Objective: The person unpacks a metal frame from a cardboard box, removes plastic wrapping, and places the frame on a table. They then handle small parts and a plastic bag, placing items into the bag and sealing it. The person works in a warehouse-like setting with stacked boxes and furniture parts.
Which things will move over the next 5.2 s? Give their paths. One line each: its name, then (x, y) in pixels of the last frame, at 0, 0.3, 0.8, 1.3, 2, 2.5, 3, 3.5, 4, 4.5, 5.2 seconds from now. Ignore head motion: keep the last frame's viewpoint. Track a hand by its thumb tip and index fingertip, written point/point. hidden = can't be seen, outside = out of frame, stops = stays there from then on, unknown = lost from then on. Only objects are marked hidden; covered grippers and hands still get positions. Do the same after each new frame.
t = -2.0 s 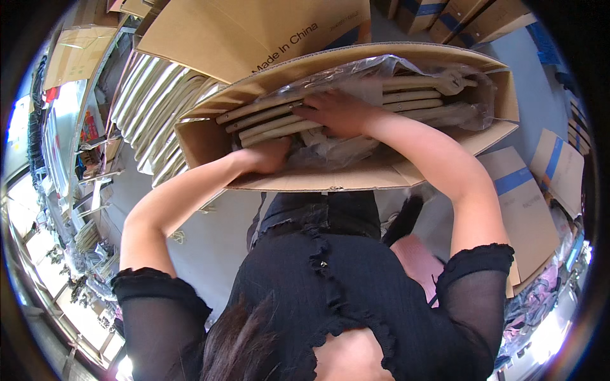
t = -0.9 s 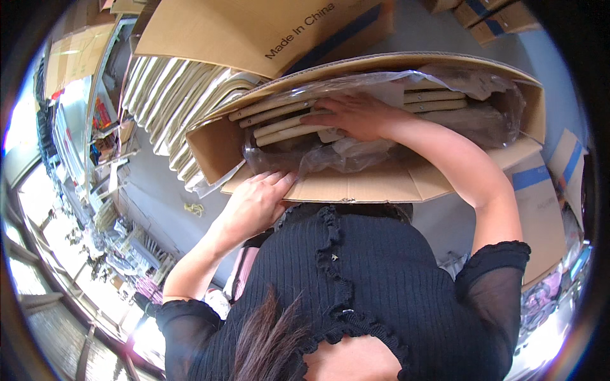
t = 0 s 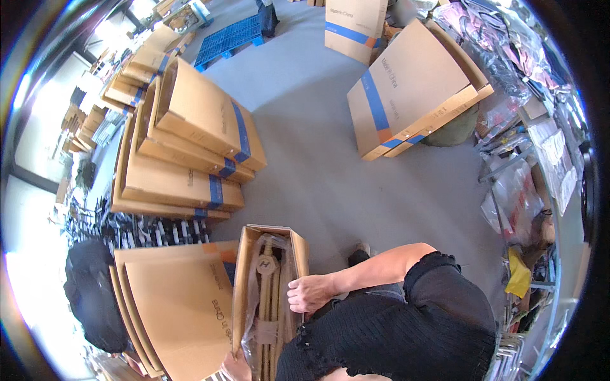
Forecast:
tall cardboard carton with blue stripe: (270, 300) (298, 257) (342, 141) (372, 82) (406, 107) stops
plastic-wrapped folded frame: (267, 310) (298, 264) (362, 120) (384, 58) hidden hidden hidden hidden hidden hidden hidden
left hand: (239, 350)/(235, 355) (248, 313)/(244, 316) (315, 81)/(313, 77) (371, 56)/(366, 58) (399, 79)/(397, 80) (456, 191)/(453, 189) (532, 257)/(530, 255) (530, 246)/(528, 241) (555, 256)/(557, 247) (553, 269)/(558, 244) (555, 256)/(560, 237)
right hand: (304, 321)/(300, 303) (333, 278)/(335, 264) (362, 164)/(390, 170) (363, 60)/(370, 65) (322, 326)/(316, 328) (442, 280)/(439, 283) (433, 336)/(430, 333) (492, 343)/(489, 337) (544, 321)/(542, 321) (548, 309)/(554, 304) (506, 347)/(500, 355)

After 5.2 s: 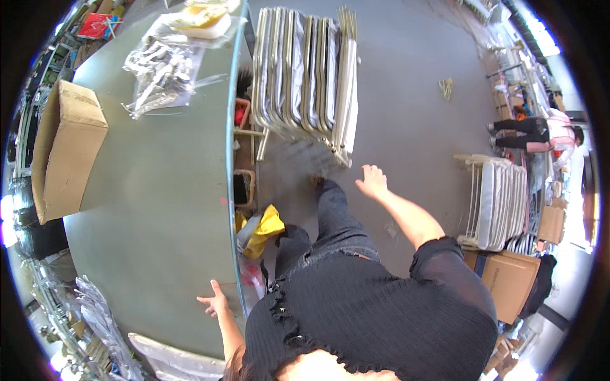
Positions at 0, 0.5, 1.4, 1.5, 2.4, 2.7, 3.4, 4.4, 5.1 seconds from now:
narrow tube frame with white fabric strip: (348, 86) (340, 100) (387, 94) (391, 80) (169, 284) (180, 269) hidden hidden hidden
left hand: (213, 282)/(198, 300) (300, 270)/(291, 263) (399, 195)/(399, 196) (398, 184)/(397, 185) (287, 335)/(284, 339) (257, 337)/(256, 334) (342, 240)/(340, 230) (490, 149)/(489, 149) (494, 201)/(491, 201)
right hand: (355, 181)/(361, 168) (322, 165)/(334, 148) (517, 79)/(518, 66) unknown

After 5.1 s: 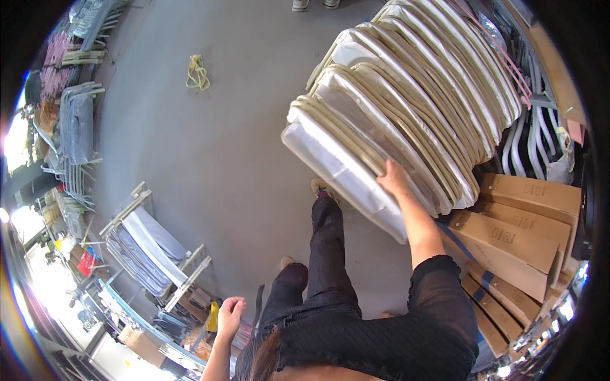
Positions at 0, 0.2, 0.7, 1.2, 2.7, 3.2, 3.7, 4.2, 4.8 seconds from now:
wide folded tube frame with fabric basket: (348, 171) (325, 192) (260, 235) (141, 290) (179, 378) (189, 368) (196, 357) (191, 362) (198, 361)
left hand: (241, 303)/(243, 300) (267, 306)/(268, 303) (314, 271)/(283, 265) (228, 354)/(206, 340) outside (211, 373)/(210, 372) (219, 365)/(220, 364) (200, 366)/(202, 369) (201, 356)/(199, 347)
right hand: (377, 179)/(386, 165) (354, 206)/(361, 199) (241, 221)/(250, 216) (205, 236)/(201, 263) (158, 367)/(159, 365) (174, 362)/(174, 360) (187, 350)/(181, 341) (156, 328)/(152, 324) (151, 336)/(152, 336)

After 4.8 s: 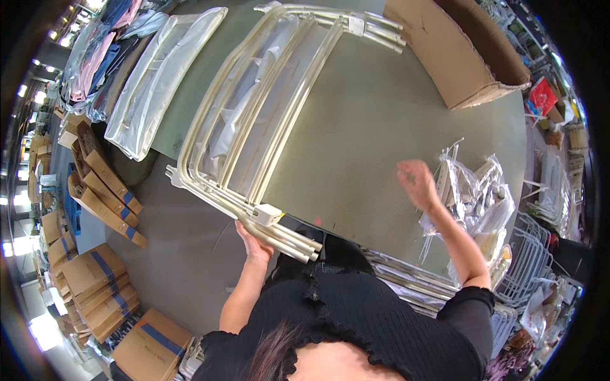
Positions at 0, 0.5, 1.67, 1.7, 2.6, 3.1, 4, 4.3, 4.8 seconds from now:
narrow tube frame with white fabric strip: (276, 119) (267, 104) (262, 106) stops
wide folded tube frame with fabric basket: (253, 114) (246, 101) (244, 94) stops
clear bag of caster legs: (459, 195) (459, 195) (459, 195) (459, 195) (452, 177) (473, 155) stops
printed instruction sheet: hidden hidden (439, 219) (439, 219) (439, 219) (439, 219) (456, 177) (456, 180) (366, 177)
left hand: (233, 221)/(254, 209) (192, 223)/(208, 218) (322, 189)/(322, 181) (323, 190)/(323, 182) (316, 212)/(316, 206) (330, 222)/(330, 218) (325, 230)/(323, 227) (317, 235)/(315, 232) (358, 181)/(357, 181)
right hand: (399, 176)/(401, 167) (474, 75)/(486, 66) (424, 224)/(446, 214) (425, 223)/(445, 213) (445, 205)/(448, 204) (444, 187)/(450, 178) (463, 168)/(464, 173) (468, 168)/(468, 171) (360, 197)/(358, 190)

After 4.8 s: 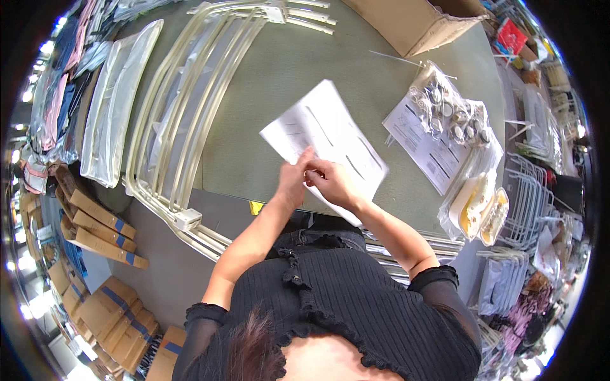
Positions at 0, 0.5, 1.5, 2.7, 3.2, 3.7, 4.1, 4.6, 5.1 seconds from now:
printed instruction sheet: (326, 148) (307, 163) (309, 152) (175, 157) (185, 159) (182, 163) stops
worn open cardboard box: (419, 21) (419, 21) (419, 21) (419, 21) (419, 21) outside outside (410, 14) (409, 11)
left hand: (309, 153)/(313, 153) (270, 184)/(278, 177) (303, 169)/(300, 155) (156, 177)/(157, 177) (193, 169)/(194, 152) (181, 125)/(182, 122) (365, 18)/(343, 13) (394, 24)/(375, 7) (399, 15)/(375, 0)
right hand: (315, 169)/(313, 163) (343, 169)/(338, 159) (338, 158)/(349, 162) (318, 135)/(320, 134) (323, 164)/(326, 161) (430, 23)/(439, 16) (385, 46)/(394, 47) (451, 48)/(449, 31) outside

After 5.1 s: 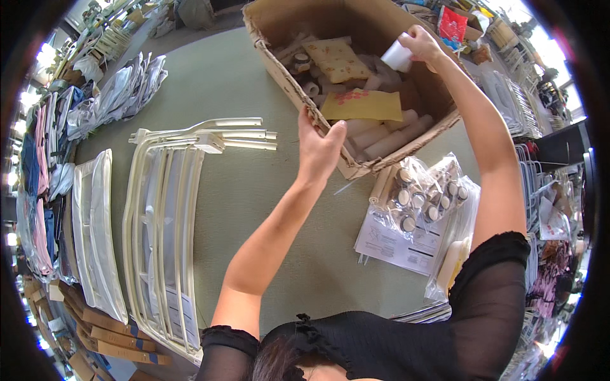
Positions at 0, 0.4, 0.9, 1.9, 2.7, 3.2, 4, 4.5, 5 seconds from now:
wide folded tube frame with fabric basket: (162, 233) (162, 233) (162, 233) (166, 273) (168, 255) stops
worn open cardboard box: (353, 81) (354, 69) stops
white foam sleeve: (398, 54) (366, 210) (258, 374) (204, 331) (188, 352) stops
white foam sleeve: hidden (332, 205) (271, 378) (225, 337) (198, 358) (186, 325) (178, 314) stops
left hand: (343, 123)/(311, 102) (343, 251)/(317, 241) outside/(249, 379) (199, 337)/(206, 334) (180, 369)/(177, 361) (179, 339)/(174, 339) (175, 347)/(171, 346) (208, 362)/(200, 358) outside/(224, 380)
right hand: (400, 42)/(406, 40) (380, 191)/(351, 191) (259, 375)/(254, 367) (187, 343)/(188, 340) (189, 372)/(193, 366) (180, 339)/(188, 332) (318, 247)/(324, 245) (316, 215)/(314, 212) (342, 162)/(343, 157)

